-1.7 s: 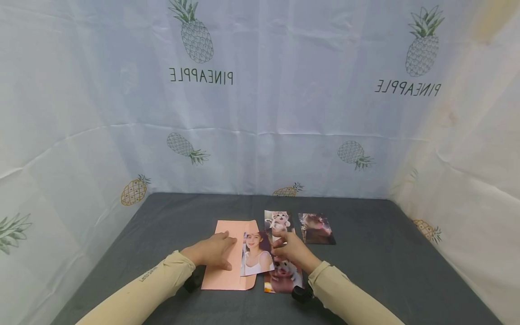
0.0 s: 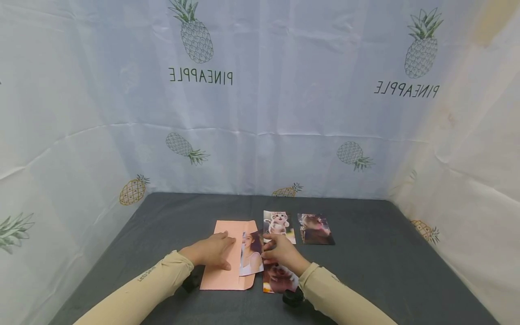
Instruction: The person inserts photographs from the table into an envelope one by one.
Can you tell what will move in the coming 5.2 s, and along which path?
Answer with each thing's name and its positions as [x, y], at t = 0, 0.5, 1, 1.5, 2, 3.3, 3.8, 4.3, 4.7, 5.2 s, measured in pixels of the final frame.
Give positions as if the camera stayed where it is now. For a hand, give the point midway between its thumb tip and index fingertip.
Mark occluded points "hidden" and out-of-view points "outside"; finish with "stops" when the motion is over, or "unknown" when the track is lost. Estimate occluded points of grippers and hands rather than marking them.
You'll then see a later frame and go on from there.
right hand: [261, 250] [258, 249] [255, 253] [254, 253] [252, 253] [245, 254] stops

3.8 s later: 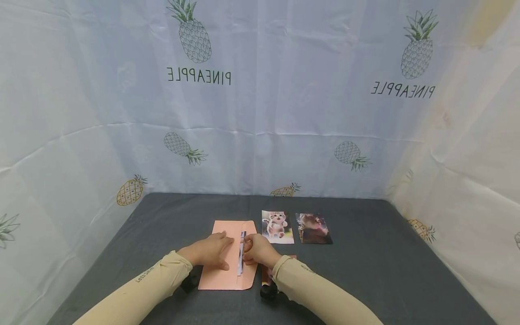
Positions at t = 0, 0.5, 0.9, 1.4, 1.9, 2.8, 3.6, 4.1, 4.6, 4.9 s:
white hamster photo with reddish background: [266, 277] [266, 277] [266, 277] [266, 277] [266, 277] [266, 277] [266, 277] [277, 274] stops
right hand: [241, 254] [241, 254] [241, 255] [241, 253] [241, 251] [271, 238] [294, 257] [295, 264] [295, 266] [296, 268]

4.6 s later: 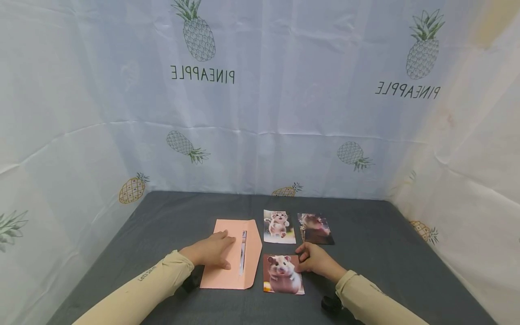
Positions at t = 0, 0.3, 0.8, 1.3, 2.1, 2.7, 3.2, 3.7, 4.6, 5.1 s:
white hamster photo with reddish background: [283, 274] [283, 274] [283, 275] [284, 276] [286, 269] [281, 254] [275, 247] [270, 246] [264, 246] [262, 248]
right hand: [298, 266] [298, 268] [299, 268] [298, 268] [297, 257] [294, 240] [287, 233] [281, 232] [274, 232] [271, 232]

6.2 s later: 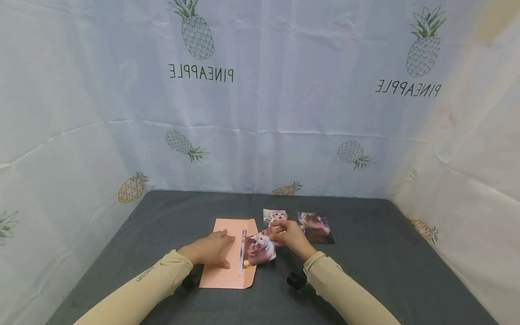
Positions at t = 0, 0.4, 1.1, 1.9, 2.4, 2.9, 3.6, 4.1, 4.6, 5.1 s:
white hamster photo with reddish background: [260, 248] [259, 249] [256, 252] [254, 253] [252, 253] [250, 254] [249, 255] stops
right hand: [269, 234] [269, 237] [264, 241] [263, 243] [259, 245] [258, 246] [252, 247] [249, 249] stops

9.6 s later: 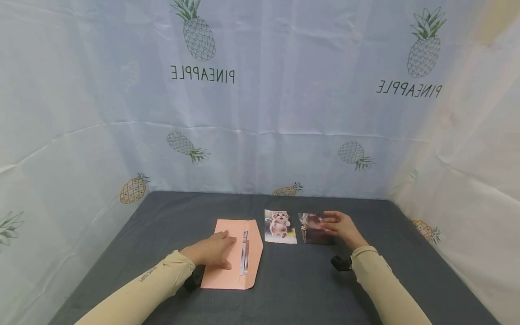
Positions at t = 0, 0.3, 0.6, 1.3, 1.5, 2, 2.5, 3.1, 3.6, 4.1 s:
dark brown glossy photo: [316, 228] [316, 228] [316, 228] [316, 228] [314, 229] [314, 228] [321, 222] [306, 213] [286, 221] [275, 235]
right hand: [324, 222] [333, 226] [334, 230] [331, 236] [330, 237] [332, 236] [336, 227] [321, 219] [301, 226] [287, 238]

